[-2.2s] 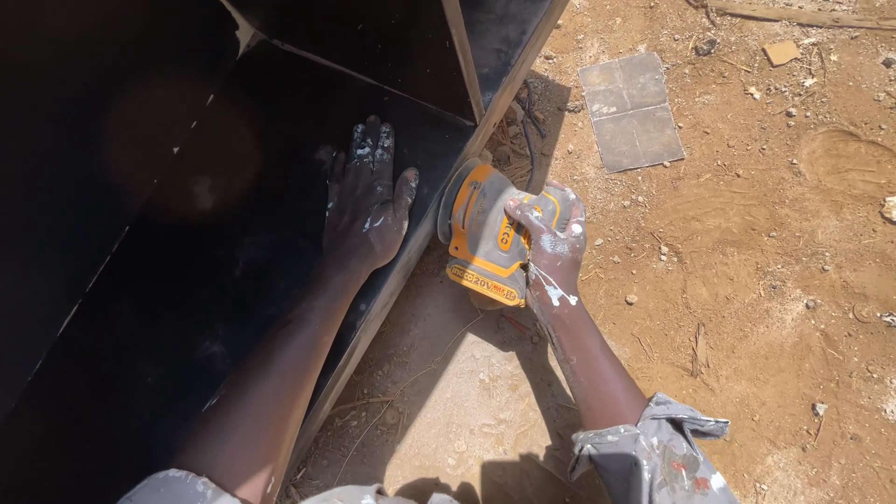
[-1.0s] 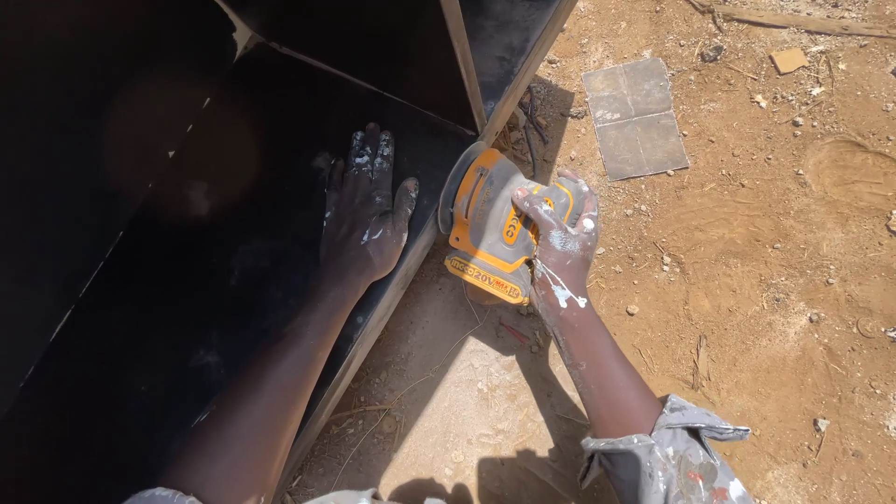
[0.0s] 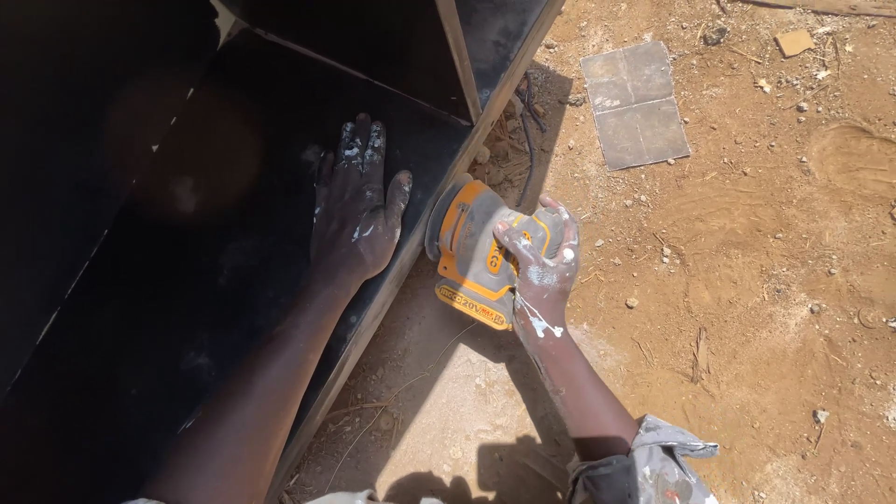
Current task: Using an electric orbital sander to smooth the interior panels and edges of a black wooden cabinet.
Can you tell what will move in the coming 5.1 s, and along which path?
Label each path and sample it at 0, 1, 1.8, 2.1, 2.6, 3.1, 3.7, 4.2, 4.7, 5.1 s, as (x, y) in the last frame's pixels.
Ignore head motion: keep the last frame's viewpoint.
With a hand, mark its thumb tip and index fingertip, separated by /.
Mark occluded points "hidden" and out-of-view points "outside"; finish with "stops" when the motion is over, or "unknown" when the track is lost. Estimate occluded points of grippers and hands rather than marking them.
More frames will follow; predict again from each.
orange and grey orbital sander: (484, 249) (481, 249) (439, 301) (428, 331) (412, 289) (439, 289) (481, 245) (493, 207) (504, 200) (507, 187)
left hand: (407, 172)/(381, 126) (403, 166)/(378, 123) (467, 393)/(473, 338) (445, 382)/(442, 347) (445, 360)/(452, 311) (475, 330)/(506, 261) (478, 253)/(462, 214) (381, 141)/(346, 100) (385, 148)/(347, 106) (391, 140)/(349, 104)
right hand: (502, 214)/(548, 189) (500, 220)/(536, 195) (499, 281)/(515, 276) (515, 186)/(486, 201) (460, 143)/(454, 147) (523, 237)/(495, 228) (541, 235)/(514, 225) (511, 201)/(556, 175) (528, 187)/(566, 153) (532, 171)/(577, 141)

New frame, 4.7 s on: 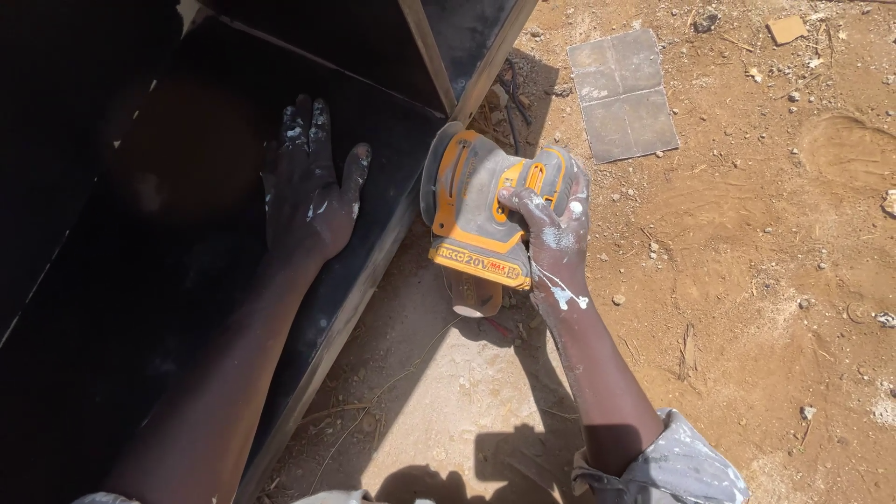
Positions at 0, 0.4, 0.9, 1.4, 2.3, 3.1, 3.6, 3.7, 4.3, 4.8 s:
orange and grey orbital sander: (487, 200) (491, 187) (485, 195) (462, 243) (468, 230) (522, 126) (486, 181) (461, 218) (346, 382) outside
left hand: (360, 147)/(319, 102) (365, 139)/(321, 100) (368, 142)/(323, 99) (369, 137)/(324, 93) (371, 136)/(326, 97) (372, 134)/(326, 98) (371, 135)/(325, 100) (373, 136)/(327, 101) (251, 287)/(268, 253) outside
right hand: (511, 187)/(551, 151) (516, 170)/(563, 137) (502, 202)/(544, 168) (484, 233)/(529, 192) (486, 220)/(532, 184) (532, 113)/(578, 93) (500, 166)/(554, 139) (478, 206)/(536, 177) (347, 400)/(420, 339) outside

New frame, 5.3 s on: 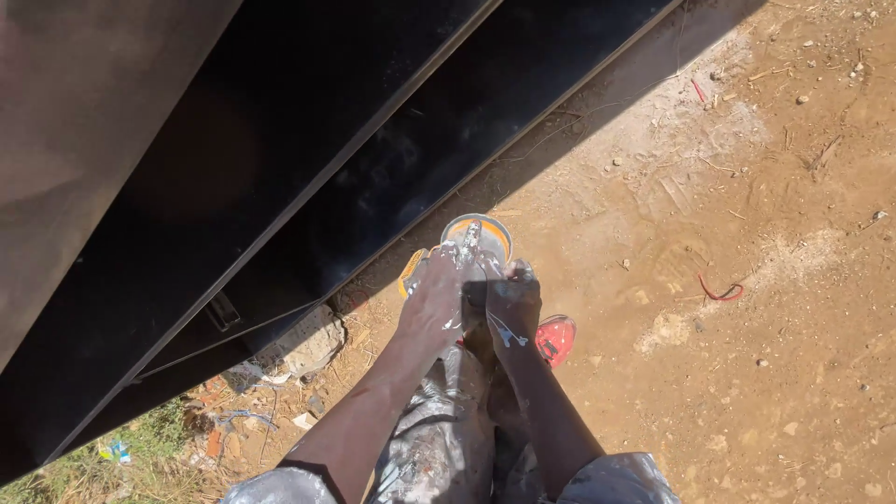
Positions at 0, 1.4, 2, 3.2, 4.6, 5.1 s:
orange and grey orbital sander: (465, 259) (337, 246) (326, 244) (294, 237) (304, 187) (306, 186)
left hand: (466, 284)/(455, 249) (333, 232)/(301, 206) (328, 225)/(289, 197) (285, 213)/(251, 201) (305, 163)/(274, 151) (306, 161)/(274, 141)
right hand: (491, 275)/(502, 280) (374, 210)/(363, 187) (373, 212)/(359, 190) (375, 215)/(366, 184) (383, 206)/(378, 169) (379, 208)/(377, 168)

